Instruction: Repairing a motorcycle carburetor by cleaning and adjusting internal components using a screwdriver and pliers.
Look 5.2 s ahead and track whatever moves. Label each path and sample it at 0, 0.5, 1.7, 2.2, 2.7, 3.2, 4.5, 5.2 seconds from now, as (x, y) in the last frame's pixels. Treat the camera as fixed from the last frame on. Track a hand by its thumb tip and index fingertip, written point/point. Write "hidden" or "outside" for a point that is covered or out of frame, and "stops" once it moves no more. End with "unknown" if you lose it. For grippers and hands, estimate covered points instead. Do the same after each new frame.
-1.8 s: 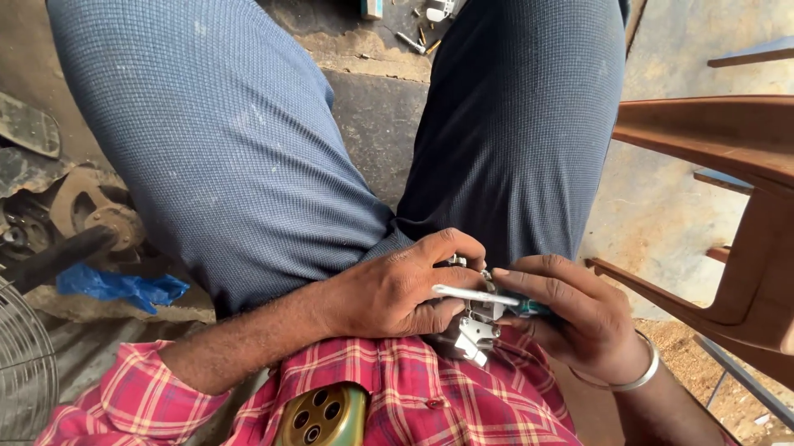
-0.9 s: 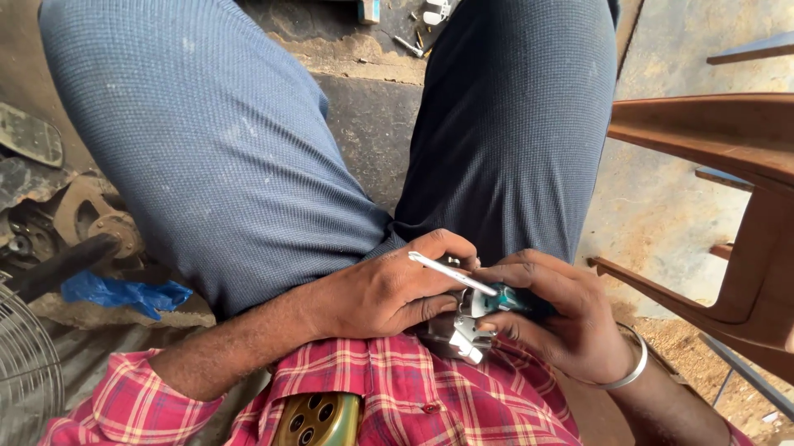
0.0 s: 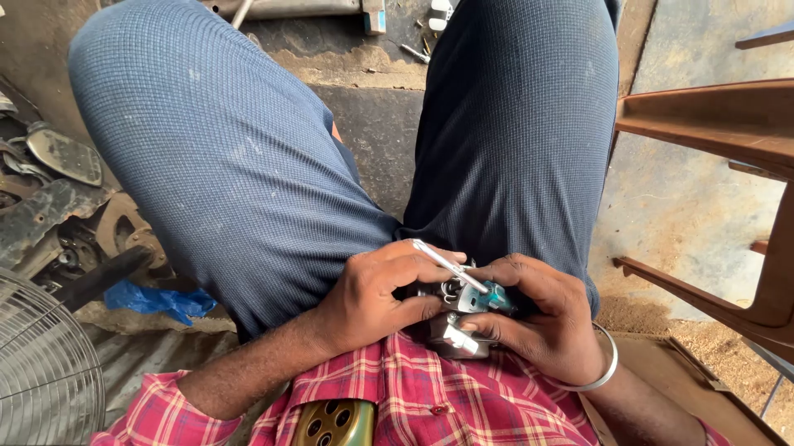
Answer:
teal-handled screwdriver: (485, 291) (481, 281) (479, 306) (478, 303) (480, 315) (480, 322) (527, 358) (512, 357)
silver carburetor body: (459, 325) (459, 325) (451, 345) (449, 346) (448, 351) (446, 356) (461, 368) (454, 367)
slotted metal lever plate: (473, 300) (472, 295) (460, 322) (457, 320) (459, 329) (456, 335) (508, 359) (490, 354)
left hand: (447, 307)/(450, 275) (447, 310)/(453, 277) (442, 328)/(454, 306) (437, 324)/(456, 303) (438, 328)/(453, 310) (439, 333)/(453, 317) (467, 358)/(481, 346) (455, 362)/(471, 337)
right hand: (467, 330)/(472, 281) (488, 311)/(476, 264) (466, 357)/(463, 300) (456, 354)/(465, 295) (461, 366)/(462, 307) (456, 365)/(463, 309) (506, 389)/(520, 327) (499, 384)/(490, 327)

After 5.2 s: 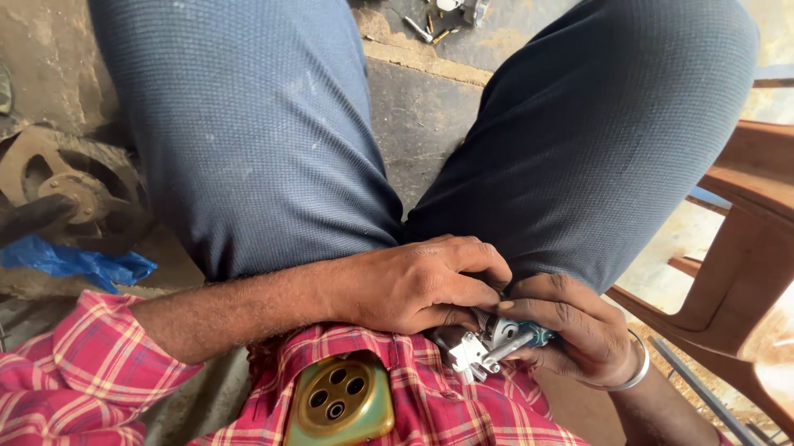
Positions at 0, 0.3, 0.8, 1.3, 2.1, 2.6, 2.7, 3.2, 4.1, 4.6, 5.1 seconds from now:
teal-handled screwdriver: (528, 336) (536, 330) (538, 328) (535, 324) (514, 328) (521, 322) (524, 317) (519, 323) (515, 321) (521, 318) (662, 297)
silver carburetor body: (471, 343) (474, 341) (475, 342) (476, 342) (481, 342) (482, 343) (482, 341) (488, 341) (479, 340) (477, 340) (486, 327)
slotted metal lever plate: (506, 332) (514, 331) (512, 334) (508, 327) (501, 320) (504, 323) (506, 324) (507, 324) (500, 323) (498, 320) (568, 333)
left hand: (476, 337)/(495, 314) (478, 334)/(499, 313) (480, 333)/(498, 316) (481, 332)/(501, 316) (471, 329)/(487, 311) (476, 331)/(492, 307) (476, 330)/(492, 310) (478, 326)/(491, 309) (473, 327)/(487, 311) (470, 329)/(502, 308) (475, 319)/(499, 300)
right hand: (512, 362)/(511, 306) (514, 358)/(514, 301) (515, 358)/(512, 302) (517, 353)/(509, 298) (524, 356)/(502, 298) (515, 349)/(509, 300) (517, 348)/(508, 302) (525, 356)/(509, 303) (508, 357)/(514, 308) (498, 344)/(525, 300) (590, 364)/(610, 313)

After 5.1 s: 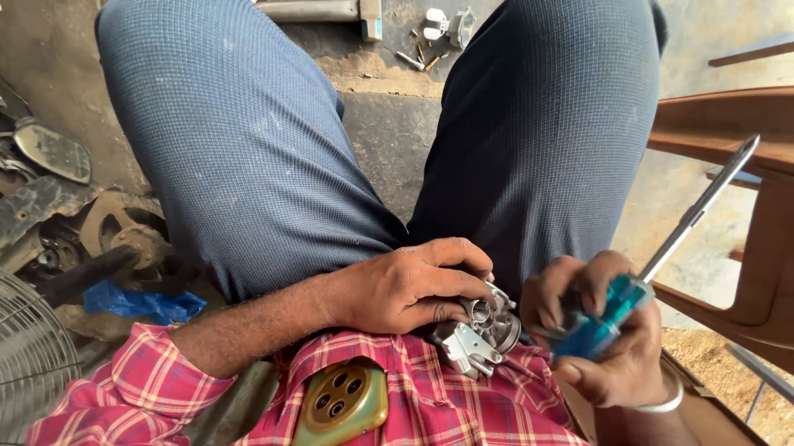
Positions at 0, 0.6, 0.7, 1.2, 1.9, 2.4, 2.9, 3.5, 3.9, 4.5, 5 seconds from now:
teal-handled screwdriver: (640, 282) (473, 314) (460, 311) (468, 288) (471, 291) (465, 284) (479, 279) (487, 277) (480, 280) (484, 278) (496, 278)
silver carburetor body: (479, 332) (464, 335) (457, 335) (459, 315) (460, 317) (458, 316) (461, 316) (461, 318) (455, 320) (457, 319) (462, 319)
left hand: (467, 325)/(489, 303) (453, 312)/(466, 298) (448, 310)/(459, 295) (378, 271)/(389, 227) (449, 284)/(458, 241) (454, 299)/(465, 238) (464, 292)/(459, 246) (463, 274)/(450, 261) (455, 287)/(465, 263) (456, 289)/(456, 275) (468, 285)/(469, 273)
right hand: (569, 361)/(590, 305) (498, 321)/(447, 291) (484, 317)/(442, 292) (478, 302)/(463, 269) (480, 308)/(463, 273) (486, 303)/(465, 263) (485, 308)/(461, 270) (469, 305)/(484, 279) (470, 301)/(487, 281) (468, 306)/(489, 282) (477, 303)/(497, 280)

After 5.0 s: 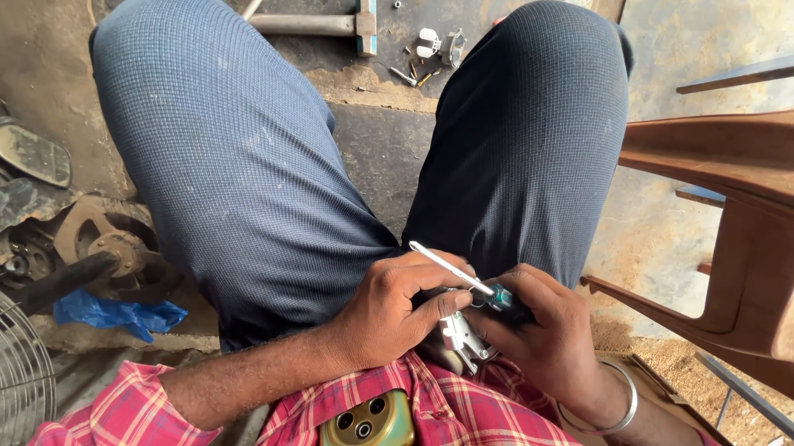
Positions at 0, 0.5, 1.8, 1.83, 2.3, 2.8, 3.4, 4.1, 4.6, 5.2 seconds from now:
teal-handled screwdriver: (491, 294) (486, 293) (481, 287) (482, 289) (506, 293) (611, 310) (528, 369) (604, 388) (529, 284) (529, 284)
right hand: (473, 317)/(492, 295) (473, 317)/(497, 305) (466, 313)/(487, 297) (467, 313)/(489, 297) (484, 327)/(500, 308) (569, 344)/(562, 317) (530, 430)/(523, 384) outside (567, 409)/(540, 391) (504, 331)/(514, 281)

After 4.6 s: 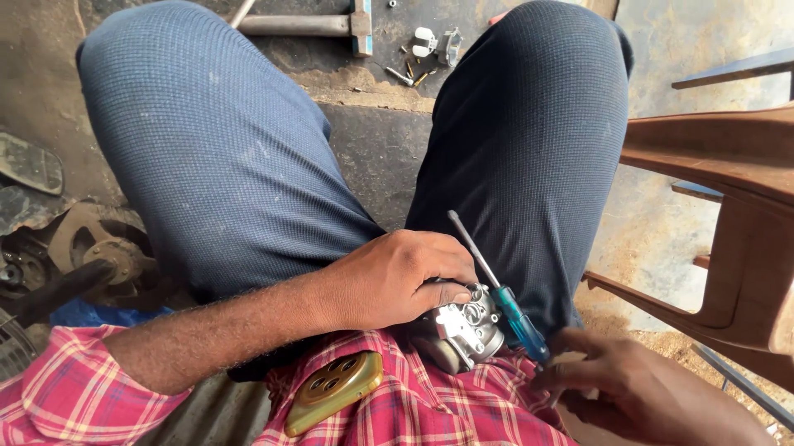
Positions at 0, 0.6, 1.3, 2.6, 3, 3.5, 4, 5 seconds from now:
slotted metal lever plate: hidden (499, 297) (476, 292) (479, 283) (478, 286) (474, 282) (473, 283) (465, 281)
left hand: (465, 297)/(468, 287) (462, 299)/(465, 285) (463, 304)/(470, 286) (463, 304)/(463, 287) (463, 305)/(461, 289) (461, 299)/(460, 283) (462, 301)/(461, 281) (444, 299)/(456, 274)
right hand: (568, 404)/(540, 386) (494, 326)/(502, 274) (477, 320)/(491, 282) (495, 321)/(487, 292) (492, 325)/(487, 295) (455, 314)/(481, 289) (464, 316)/(485, 293) (457, 310)/(474, 290)

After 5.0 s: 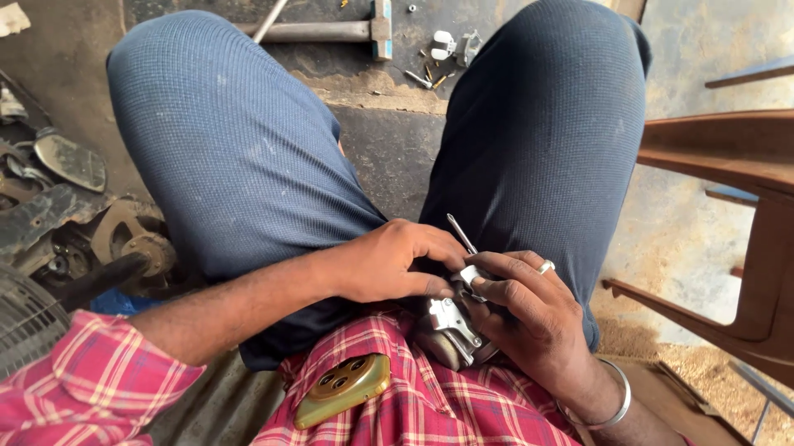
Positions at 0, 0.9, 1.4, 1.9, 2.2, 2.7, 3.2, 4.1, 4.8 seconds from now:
slotted metal lever plate: (471, 278) (481, 295) (472, 301) (478, 301) (475, 301) (478, 301) (480, 295) (481, 297) (470, 299)
left hand: (450, 295)/(464, 272) (455, 307)/(474, 283) (452, 306)/(474, 285) (459, 310)/(473, 288) (459, 311)/(473, 289) (457, 313)/(473, 293) (457, 313)/(473, 291) (454, 308)/(471, 288) (455, 305)/(471, 287)
right hand: (463, 306)/(480, 287) (470, 320)/(480, 285) (456, 310)/(462, 285) (470, 316)/(473, 285) (480, 328)/(470, 284) (482, 327)/(470, 284) (500, 330)/(474, 304) (506, 337)/(473, 308) (481, 328)/(478, 293)

